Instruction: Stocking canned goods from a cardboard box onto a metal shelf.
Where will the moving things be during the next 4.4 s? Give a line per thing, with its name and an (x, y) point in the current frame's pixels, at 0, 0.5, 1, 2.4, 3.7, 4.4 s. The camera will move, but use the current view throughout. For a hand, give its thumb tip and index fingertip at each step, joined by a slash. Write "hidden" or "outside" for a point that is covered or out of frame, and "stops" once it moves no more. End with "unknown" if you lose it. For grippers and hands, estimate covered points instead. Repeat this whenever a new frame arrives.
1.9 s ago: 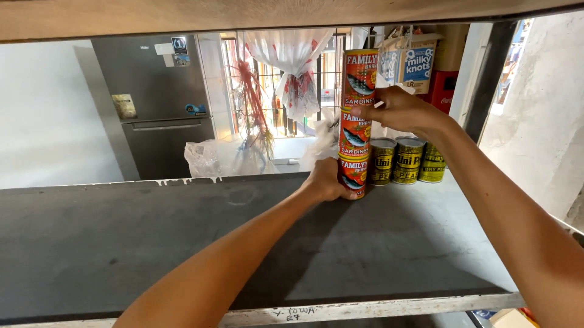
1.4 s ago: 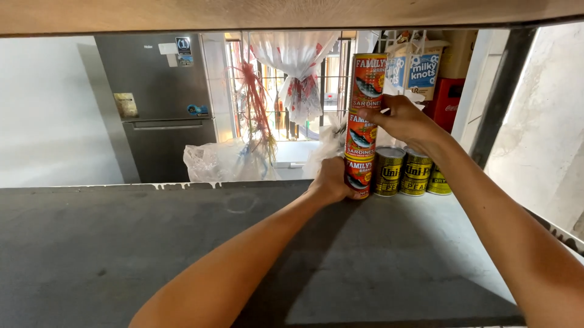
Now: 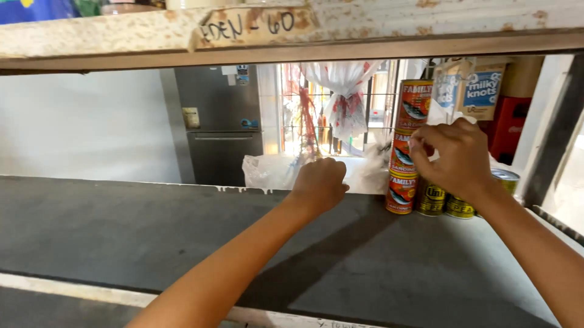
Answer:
left hand: (345, 190)/(334, 180) (216, 213)/(212, 201) outside outside outside outside
right hand: (418, 141)/(422, 143) (307, 221)/(315, 212) (110, 300)/(106, 293) outside outside outside

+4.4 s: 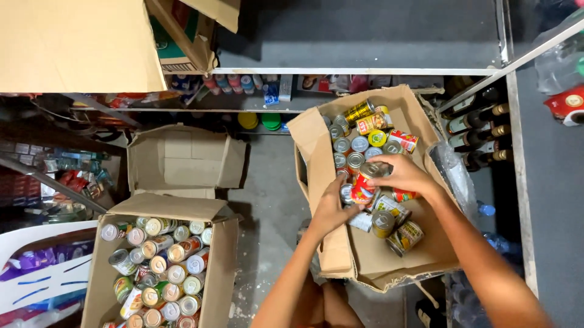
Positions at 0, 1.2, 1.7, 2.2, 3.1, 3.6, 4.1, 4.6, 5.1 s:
red Family's sardine can: (365, 185) (336, 219) (354, 231) (353, 236) (341, 250) (339, 250) (325, 241) (312, 250) (314, 240)
red Family's sardine can: hidden (355, 171) (392, 185) (372, 196) (358, 206) (350, 204) (332, 199) (317, 208) (316, 198)
left hand: (361, 203)/(345, 175) (349, 217)/(335, 199) (368, 221)/(361, 208) (370, 229)/(363, 211) (355, 234)/(358, 228) (349, 220)/(354, 221) (335, 212)/(336, 216) (321, 220)/(321, 219) (321, 209)/(317, 212)
right hand: (370, 184)/(368, 160) (346, 177)/(358, 156) (412, 162)/(390, 157) (393, 210)/(371, 190) (363, 223)/(347, 198) (358, 218)/(337, 198) (385, 165)/(387, 155) (369, 167)/(373, 145) (364, 166)/(352, 141)

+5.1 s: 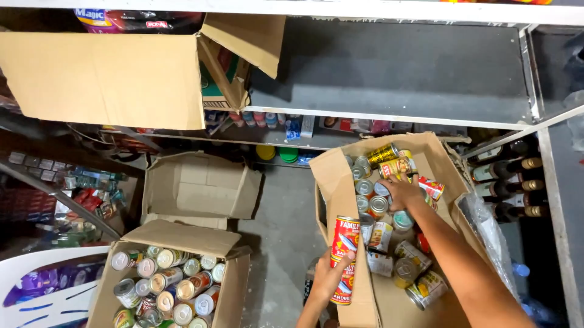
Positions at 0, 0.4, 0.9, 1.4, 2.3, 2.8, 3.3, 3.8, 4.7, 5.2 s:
red Family's sardine can: (342, 284) (344, 281) (334, 280) (352, 293) outside outside (374, 325) (370, 296) (384, 302) (366, 303)
red Family's sardine can: (346, 241) (348, 237) (339, 235) (361, 245) (387, 285) (433, 313) (392, 268) (362, 233) (380, 239) (371, 242)
orange and white Uni-Pak squid can: hidden hidden (387, 183) (430, 212) (475, 278) (552, 327) outside outside outside outside
left hand: (351, 254)/(345, 254) (354, 251)/(348, 252) (345, 251)/(341, 248) (366, 262)/(362, 259) (387, 304)/(383, 293) outside/(425, 325) (393, 293)/(394, 299) (364, 254)/(371, 258) (381, 259)/(390, 267) (367, 263)/(374, 271)
right hand: (389, 208)/(378, 181) (377, 194)/(375, 185) (387, 193)/(383, 177) (439, 212)/(431, 176) (482, 256)/(449, 240) (507, 273)/(465, 249) (481, 289)/(468, 269) outside/(362, 308) outside/(374, 309) (382, 319)/(387, 309)

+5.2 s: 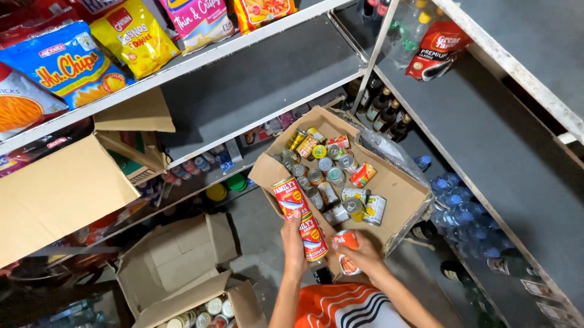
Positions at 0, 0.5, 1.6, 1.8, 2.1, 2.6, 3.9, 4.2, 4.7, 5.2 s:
red Family's sardine can: (310, 239) (311, 263) (309, 273) (305, 271) (301, 267) (308, 268) hidden (321, 254) (328, 258) (334, 263)
red Family's sardine can: (291, 199) (300, 224) (298, 239) (295, 237) (290, 235) (297, 239) (310, 240) (316, 231) (321, 218) (336, 218)
red Family's sardine can: (338, 143) (338, 143) (338, 143) (338, 143) (338, 143) (338, 143) (337, 150) (330, 138) (321, 178) (338, 179)
orange and white Uni-Pak squid can: (348, 252) (354, 236) (347, 230) stops
left hand: (294, 213)/(306, 216) (303, 233)/(309, 239) (302, 246)/(307, 248) (300, 244)/(304, 245) (295, 242)/(300, 245) (303, 247)/(305, 248) (315, 244)/(314, 237) (320, 242)/(317, 233) (324, 226)/(330, 230) (340, 233)/(342, 234)
right hand: (335, 246)/(339, 239) (354, 248)/(354, 227) (317, 181)/(309, 171) (316, 166)/(310, 157) (327, 157)/(316, 152) (308, 153)/(312, 129) (338, 153)/(340, 149) (329, 148)/(336, 136) (319, 175)/(315, 175) (334, 177)/(329, 181)

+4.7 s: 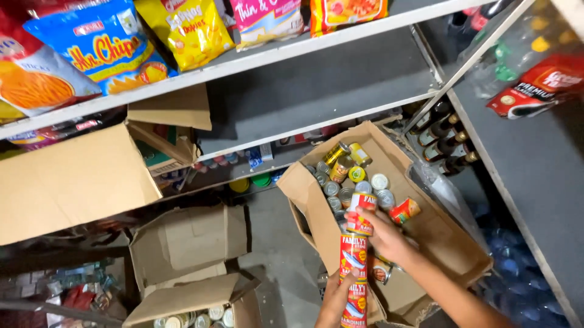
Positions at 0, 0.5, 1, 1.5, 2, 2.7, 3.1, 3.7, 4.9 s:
red Family's sardine can: (353, 304) (360, 315) (377, 326) outside outside outside outside hidden hidden
red Family's sardine can: (353, 257) (371, 264) (400, 278) outside outside outside hidden hidden hidden
red Family's sardine can: (361, 213) (385, 223) (433, 239) (552, 314) outside hidden hidden hidden hidden
left hand: (355, 269)/(359, 271) (374, 284)/(374, 282) (403, 298)/(394, 290) outside outside outside unknown
right hand: (360, 211)/(355, 208) (380, 221)/(371, 221) (423, 246)/(418, 227) (509, 307)/(514, 282) outside outside unknown

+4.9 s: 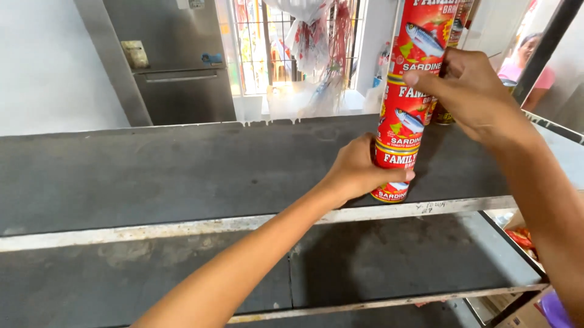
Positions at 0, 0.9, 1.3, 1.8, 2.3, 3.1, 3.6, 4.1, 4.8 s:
red Family's sardine can: (393, 174) (391, 115) (396, 102) (390, 94) (387, 95) (381, 94) (379, 94) (383, 86) (379, 80)
red Family's sardine can: (404, 115) (399, 71) (404, 50) (396, 51) (393, 58) (386, 57) (385, 58) (389, 49) (382, 44)
red Family's sardine can: (423, 35) (422, 11) (421, 2) (405, 4) (401, 14) (392, 15) (390, 16) (395, 6) outside
left hand: (412, 178)/(399, 150) (401, 160)/(390, 139) (401, 153)/(391, 136) (392, 137)/(380, 123) (385, 128)/(381, 115) (380, 123)/(376, 106) (377, 123)/(371, 109) (380, 113)/(370, 102) (353, 120)/(338, 109)
right hand: (410, 79)/(408, 64) (419, 76)/outside (416, 58)/outside (404, 48)/outside (409, 52)/outside (398, 51)/outside (397, 52)/outside (403, 42)/outside (370, 64)/(368, 42)

